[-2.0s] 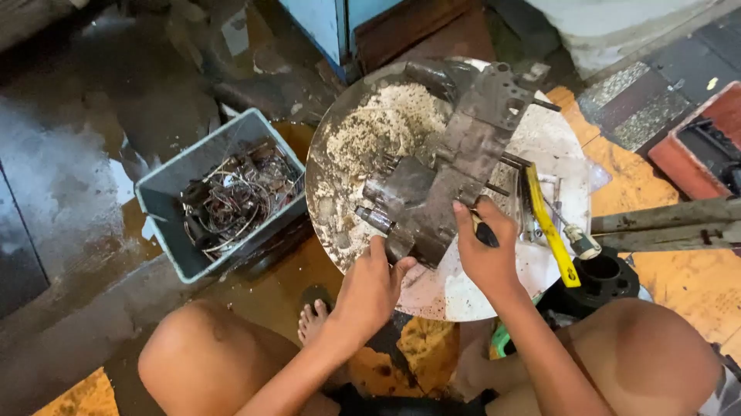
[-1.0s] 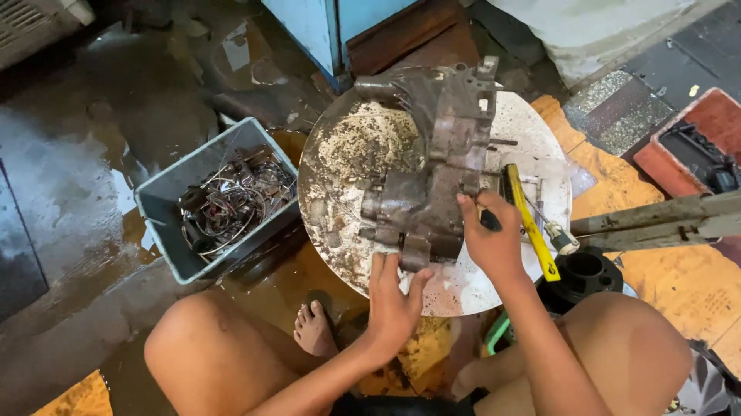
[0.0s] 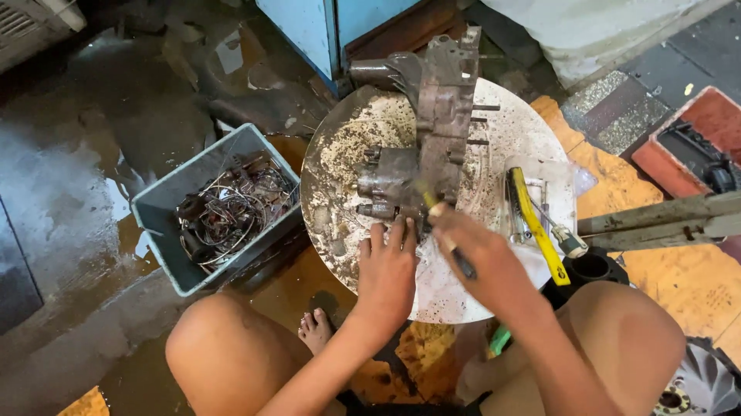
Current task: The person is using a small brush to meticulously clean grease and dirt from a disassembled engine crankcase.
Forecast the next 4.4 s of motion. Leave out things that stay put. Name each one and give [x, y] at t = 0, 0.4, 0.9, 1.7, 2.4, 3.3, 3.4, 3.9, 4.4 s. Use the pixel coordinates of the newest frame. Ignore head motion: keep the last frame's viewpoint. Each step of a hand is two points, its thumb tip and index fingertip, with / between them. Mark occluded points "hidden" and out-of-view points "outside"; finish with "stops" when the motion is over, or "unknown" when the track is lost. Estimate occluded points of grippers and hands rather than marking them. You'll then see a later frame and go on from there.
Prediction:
small black-handled brush: [445, 231] [425, 245] [436, 244] [466, 243] [465, 264] [465, 265] [478, 256] [483, 254] [466, 263]
left hand: [415, 264]/[409, 226] [409, 280]/[403, 238] [390, 280]/[385, 235] [401, 271]/[410, 219] [410, 293]/[414, 224] stops
right hand: [438, 244]/[431, 236] [420, 247]/[412, 246] [429, 252]/[418, 248] [459, 256]/[453, 251] [455, 268]/[454, 273] [461, 272]/[451, 272] [470, 262]/[461, 261] [474, 260]/[468, 254] [459, 267]/[451, 270]

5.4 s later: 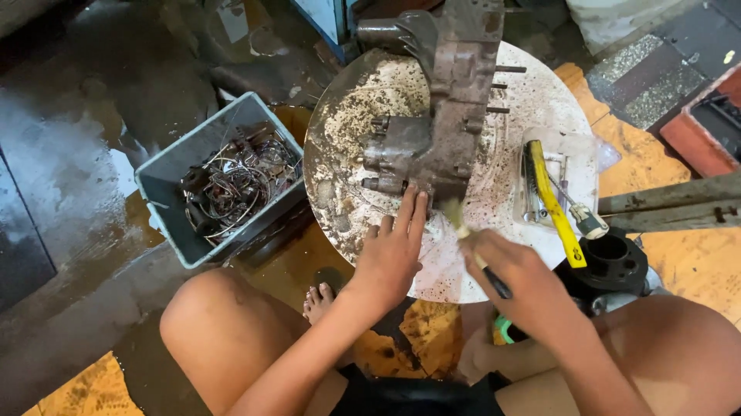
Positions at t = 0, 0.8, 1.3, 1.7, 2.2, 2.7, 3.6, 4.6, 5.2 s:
small black-handled brush: [476, 252] [380, 189] [378, 202] [385, 176] [378, 181] [377, 174] [385, 172] [394, 178] [402, 181]
left hand: [417, 269]/[421, 199] [430, 266]/[437, 222] [418, 290]/[435, 229] [417, 284]/[431, 228] [414, 294]/[430, 227] [409, 294]/[426, 230] [404, 292]/[421, 231] [437, 283]/[430, 237] [456, 273]/[443, 211]
right hand: [463, 261]/[463, 263] [373, 202]/[372, 203] [368, 211]/[370, 215] [376, 180]/[372, 185] [371, 197]/[367, 197] [367, 179]/[367, 187] [380, 183]/[382, 180] [386, 195]/[392, 184] [393, 202]/[408, 194]

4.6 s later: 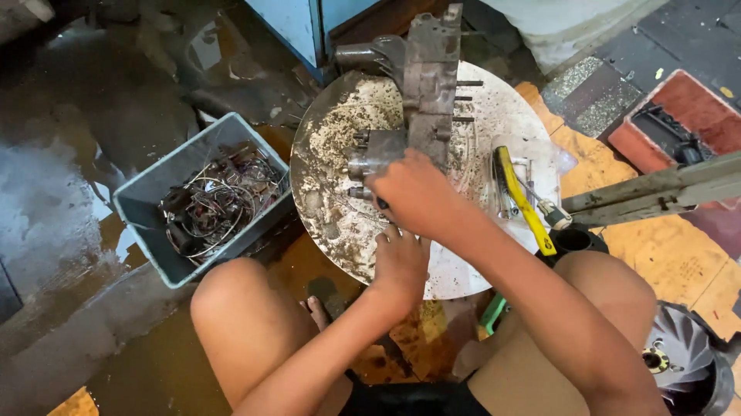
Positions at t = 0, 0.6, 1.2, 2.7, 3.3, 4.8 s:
small black-handled brush: [381, 187] [389, 189] [411, 179] [392, 201] [381, 232] [394, 178]
left hand: [426, 284]/[417, 242] [444, 271]/[427, 215] [402, 238]/[419, 211] [461, 302]/[452, 265] [458, 305]/[457, 283] [453, 305]/[449, 283]
right hand: [375, 203]/[379, 193] [381, 208]/[394, 201] [403, 185]/[402, 182] [394, 217]/[392, 209] [387, 242]/[376, 242] [395, 192]/[391, 185]

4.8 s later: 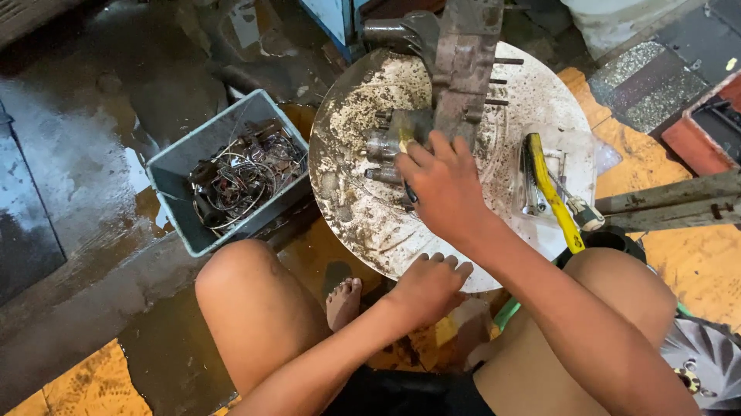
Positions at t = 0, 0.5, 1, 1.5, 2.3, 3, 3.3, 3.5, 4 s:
small black-handled brush: [409, 159] [388, 175] [399, 164] [417, 148] [407, 182] [413, 170] [411, 177] [405, 180] [416, 149]
right hand: [409, 175]/[405, 167] [379, 182]/[381, 181] [393, 167]/[391, 166] [420, 167]/[414, 156] [404, 193]/[398, 194] [407, 177]/[407, 174] [402, 187]/[404, 183] [394, 185]/[397, 190] [408, 160]/[413, 155]

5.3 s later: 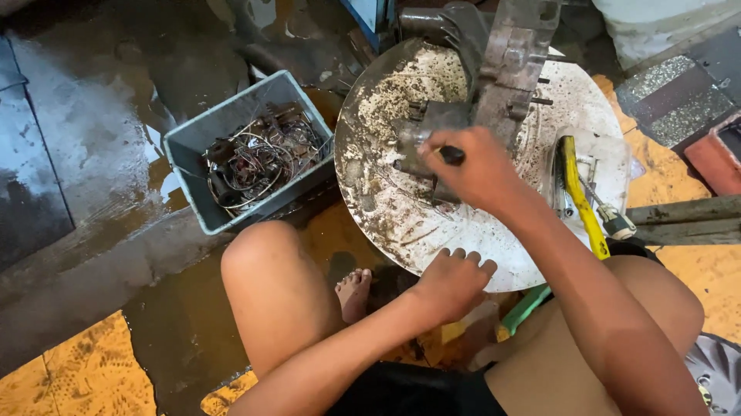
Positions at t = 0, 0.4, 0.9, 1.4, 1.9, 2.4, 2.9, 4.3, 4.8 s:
small black-handled brush: [434, 150] [445, 150] [448, 161] [455, 150] [440, 172] [444, 171] [444, 164] [429, 164] [439, 131]
right hand: [422, 155]/[425, 163] [428, 148]/[434, 153] [434, 167]/[439, 174] [442, 155]/[445, 158] [432, 184]/[434, 189] [433, 178]/[437, 176] [433, 174]/[434, 179] [426, 174]/[421, 167] [425, 136]/[435, 146]

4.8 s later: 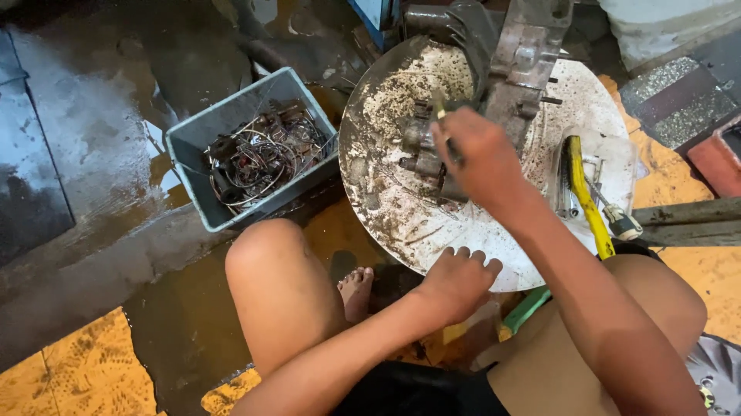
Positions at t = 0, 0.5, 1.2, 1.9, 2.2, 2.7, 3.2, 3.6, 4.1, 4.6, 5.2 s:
small black-handled brush: [446, 129] [439, 144] [466, 150] [462, 134] [450, 139] [428, 169] [435, 146] [446, 123] [449, 87] [437, 88] [435, 105]
left hand: [483, 295]/[486, 270] [483, 296]/[487, 270] [482, 298]/[486, 273] [485, 299]/[487, 274] [486, 298]/[487, 272] [485, 297]/[487, 271] [483, 299]/[486, 275] [485, 299]/[487, 274] [497, 254]/[488, 226] [488, 231]/[471, 221] [475, 193]/[445, 184]
right hand: [431, 134]/[441, 145] [432, 154]/[440, 150] [454, 152]/[459, 157] [455, 148]/[464, 152] [442, 160]/[444, 153] [420, 182]/[421, 183] [433, 155]/[437, 157] [435, 128]/[435, 135] [431, 98]/[431, 97] [424, 92]/[420, 98] [427, 113]/[428, 112]

